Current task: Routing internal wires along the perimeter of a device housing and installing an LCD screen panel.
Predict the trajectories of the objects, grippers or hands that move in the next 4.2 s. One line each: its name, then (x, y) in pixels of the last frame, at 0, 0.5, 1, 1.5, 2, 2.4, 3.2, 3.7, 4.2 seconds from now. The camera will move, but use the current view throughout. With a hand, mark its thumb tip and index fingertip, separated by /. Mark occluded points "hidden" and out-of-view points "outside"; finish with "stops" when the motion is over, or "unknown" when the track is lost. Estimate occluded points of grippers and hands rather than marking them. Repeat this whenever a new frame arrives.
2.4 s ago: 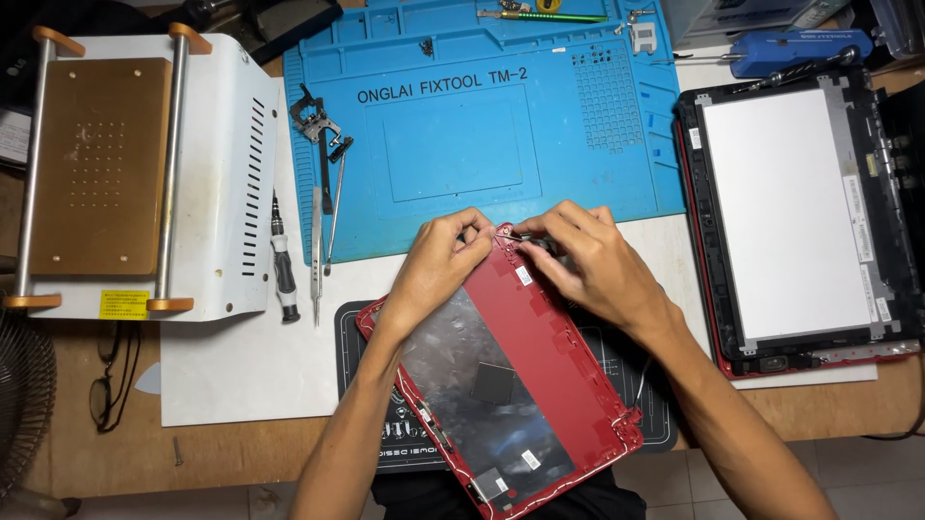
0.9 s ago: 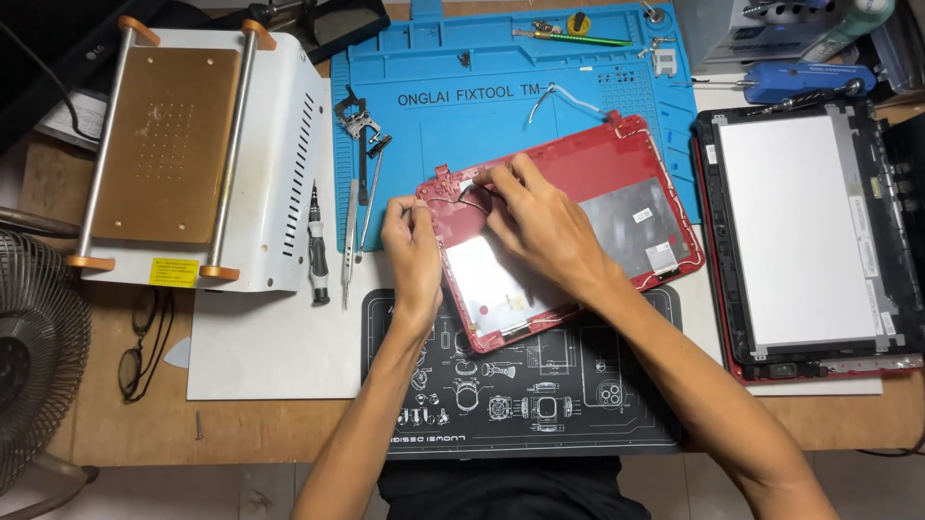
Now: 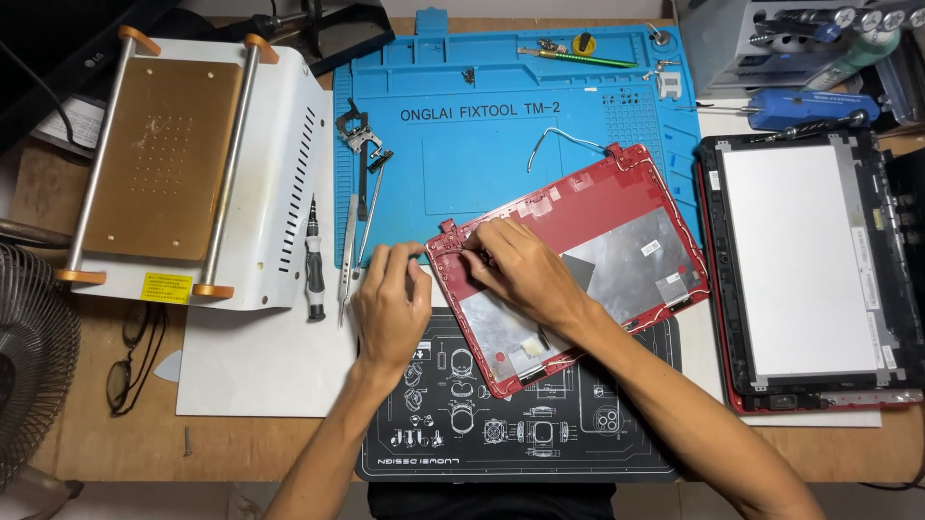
thin black display cable with connector: (541, 332) (524, 329) (524, 325) (521, 325) (520, 326) (520, 326) (511, 319) (533, 316) (512, 313)
left hand: (409, 264)/(422, 254) (419, 277)/(437, 267) (421, 276)/(439, 260) (431, 278)/(449, 261) (427, 279)/(449, 263) (434, 276)/(448, 259) (440, 273)/(454, 262) stops
right hand: (466, 256)/(470, 252) (463, 257)/(461, 251) (465, 259)/(461, 253) (466, 258)/(465, 253) (467, 258)/(467, 253) (468, 263)/(470, 258) (466, 246)/(469, 242) (471, 240)/(468, 229) (468, 250)/(474, 247)

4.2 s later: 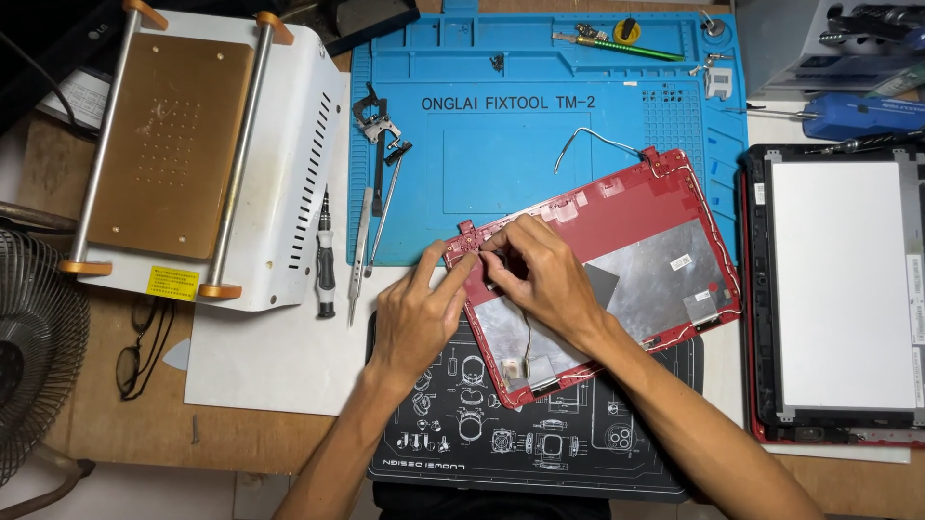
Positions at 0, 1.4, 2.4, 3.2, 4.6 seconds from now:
thin black display cable with connector: (526, 326) (528, 320) (466, 240) (472, 231) (478, 215)
left hand: (455, 281)/(472, 263) (455, 284)/(476, 262) (452, 285)/(474, 261) (451, 281)/(474, 250) (454, 280)/(470, 241)
right hand: (483, 257)/(491, 254) (485, 243)/(476, 235) (466, 236)/(466, 230) (479, 231)/(470, 226) (482, 218)/(475, 205)

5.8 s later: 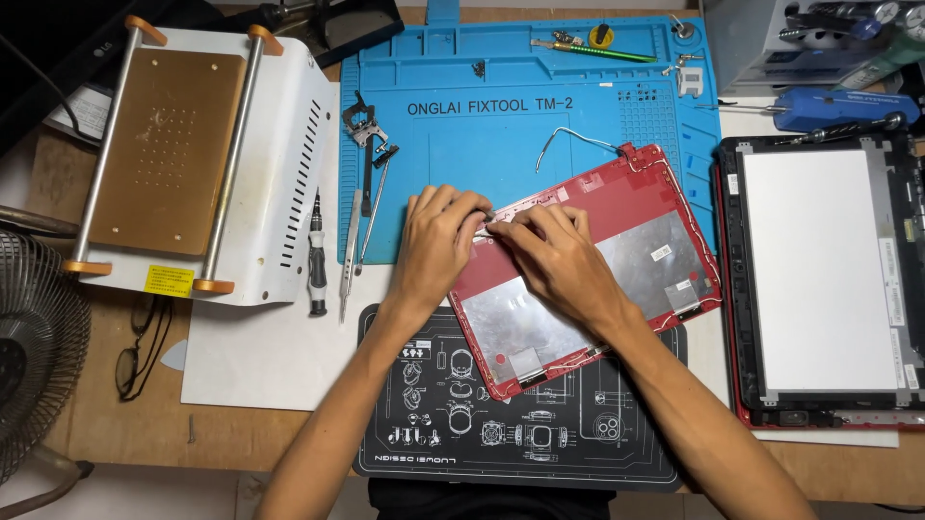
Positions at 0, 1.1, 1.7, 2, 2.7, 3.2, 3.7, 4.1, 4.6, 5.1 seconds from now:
thin black display cable with connector: (487, 225) (491, 220) (494, 217) (496, 215) (511, 206) (511, 206) (522, 207) (549, 198) (554, 198) (561, 200)
left hand: (483, 216)/(490, 212) (451, 246)/(468, 242) (454, 248)/(472, 237) (456, 253)/(478, 232) (461, 250)/(485, 231) (463, 251)/(489, 230) (480, 239)/(496, 224) (499, 236)/(520, 218) (508, 237)/(516, 218) (507, 238)/(518, 211)
right hand: (508, 239)/(495, 230) (506, 227)/(514, 228) (502, 231)/(508, 231) (515, 227)/(516, 223) (526, 216)/(523, 211) (533, 216)/(527, 212) (536, 219)/(536, 216) (558, 203)/(562, 196) (564, 201)/(570, 183) (585, 217)/(572, 165)

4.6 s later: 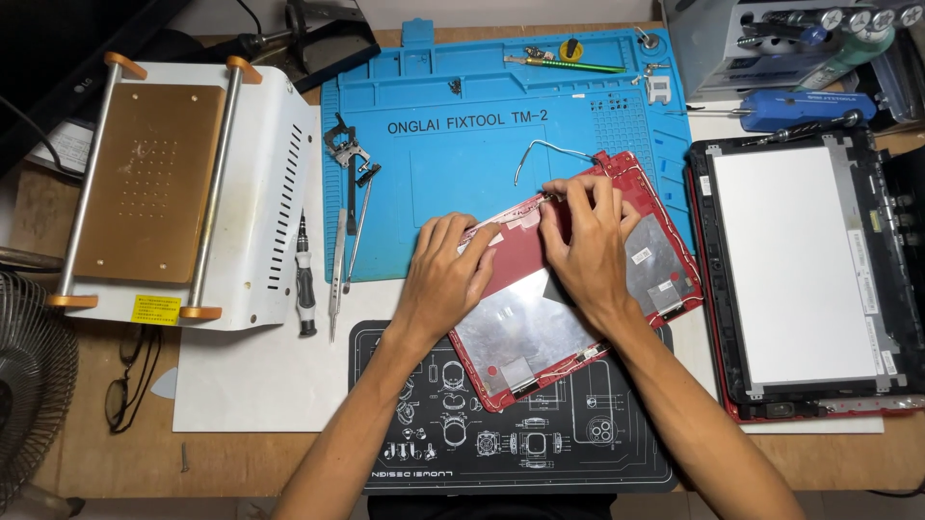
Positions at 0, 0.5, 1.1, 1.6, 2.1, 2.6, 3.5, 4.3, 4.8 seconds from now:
red laptop lid housing: (561, 279) (561, 280) (559, 283) (557, 286) (551, 318) (535, 320) (482, 196) (493, 184) (493, 201)
thin black display cable with connector: (526, 211) (530, 214) (506, 213) (492, 232) (460, 285) (464, 294) (451, 246) stops
left hand: (490, 249)/(497, 230) (489, 250)/(498, 224) (491, 250)/(497, 218) (488, 258)/(497, 222) (463, 232)/(494, 234) (481, 259)/(498, 259) (411, 215)/(419, 203) (404, 209)/(416, 192) (343, 222)/(382, 205)
right hand: (543, 210)/(547, 193) (564, 225)/(547, 176) (538, 239)/(507, 205) (526, 246)/(499, 225) (494, 293)/(479, 277) (520, 262)/(511, 257) (538, 228)/(527, 224) (489, 274)/(497, 248) (578, 241)/(545, 249)

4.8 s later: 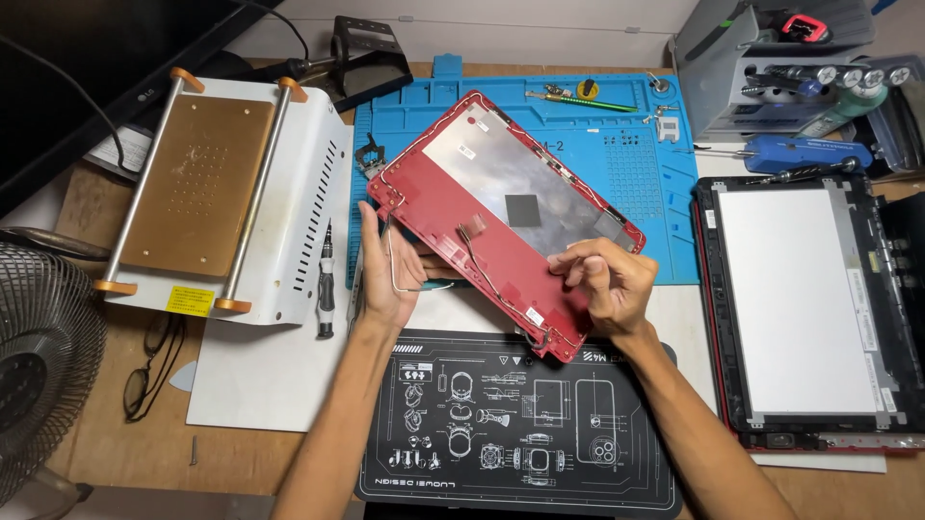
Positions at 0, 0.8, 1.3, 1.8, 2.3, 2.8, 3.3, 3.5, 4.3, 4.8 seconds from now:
red laptop lid housing: (507, 221) (502, 240) (507, 283) (531, 245) stops
left hand: (366, 231)/(401, 219) (364, 197)/(428, 199) (378, 205)/(419, 197) (392, 211)/(420, 184) (444, 227)/(425, 180) (474, 245)/(454, 193) (464, 238)/(468, 216) (464, 241)/(476, 226) (468, 251)/(481, 232) (468, 255)/(480, 235)
right hand: (589, 256)/(557, 264) (591, 210)/(589, 220) (561, 228)/(581, 211) (601, 221)/(620, 189) (596, 221)/(615, 189) (553, 236)/(563, 218) (557, 236)/(565, 219) (554, 238)/(559, 225) (544, 251)/(541, 235) (543, 251)/(540, 235)

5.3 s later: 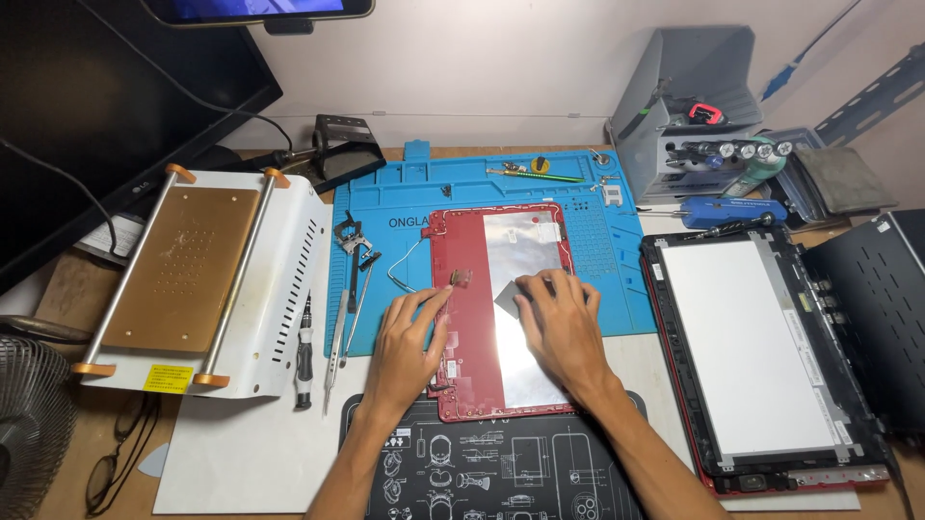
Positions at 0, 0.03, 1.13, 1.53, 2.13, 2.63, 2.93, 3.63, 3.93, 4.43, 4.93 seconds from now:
white-backed LCD screen panel: (753, 344) (753, 344) (753, 344) (753, 344) (734, 333) (734, 331) (734, 329) (744, 328) (740, 325) (648, 349) (548, 454)
left hand: (443, 317)/(452, 293) (444, 317)/(452, 294) (457, 319)/(446, 323) (576, 335)/(584, 327) (736, 342)/(717, 313) (706, 323)/(694, 298) (674, 312)/(674, 297) (669, 311)/(675, 298) (677, 288)/(683, 294) (598, 279)/(612, 268) (553, 370)/(571, 360)
right hand: (521, 301)/(519, 285) (525, 299)/(525, 282) (520, 297)/(532, 292) (632, 296)/(644, 279) (804, 314)/(821, 311) (796, 295)/(820, 303) (809, 288)/(804, 314) (835, 290)/(816, 309) (831, 288)/(814, 308) (753, 298)/(752, 328) (616, 354)/(610, 349)

